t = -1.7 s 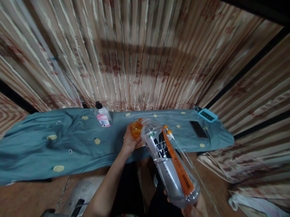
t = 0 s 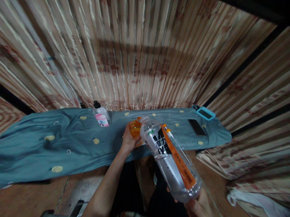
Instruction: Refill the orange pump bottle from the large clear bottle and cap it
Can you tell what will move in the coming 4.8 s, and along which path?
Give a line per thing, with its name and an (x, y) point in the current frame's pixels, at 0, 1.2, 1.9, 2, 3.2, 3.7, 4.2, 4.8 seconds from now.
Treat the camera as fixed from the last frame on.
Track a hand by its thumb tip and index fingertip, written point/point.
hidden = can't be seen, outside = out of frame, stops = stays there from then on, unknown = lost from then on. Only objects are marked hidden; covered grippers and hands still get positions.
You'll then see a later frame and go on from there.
right hand: (190, 197)/(182, 178) (191, 197)/(180, 175) (185, 199)/(180, 169) stops

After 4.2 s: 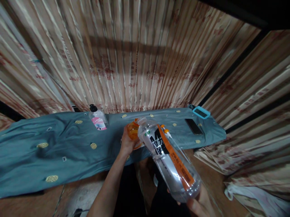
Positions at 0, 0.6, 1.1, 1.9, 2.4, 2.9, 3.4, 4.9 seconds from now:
right hand: (190, 198)/(182, 173) (188, 197)/(180, 170) (188, 197)/(179, 174) (189, 193)/(181, 175) (189, 193)/(181, 170) (186, 194)/(181, 168) stops

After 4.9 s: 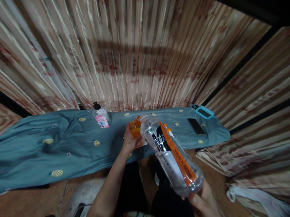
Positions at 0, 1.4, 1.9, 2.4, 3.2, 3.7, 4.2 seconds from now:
left hand: (143, 134)/(134, 123) (143, 134)/(134, 123) (142, 133)/(133, 121) (141, 129)/(135, 117) (140, 127)/(138, 119) (141, 127)/(139, 120) (140, 125)/(138, 119)
right hand: (190, 192)/(184, 165) (191, 189)/(182, 166) (189, 183)/(182, 169) (189, 179)/(182, 166) (191, 190)/(182, 171) (192, 193)/(183, 168) (189, 196)/(179, 163)

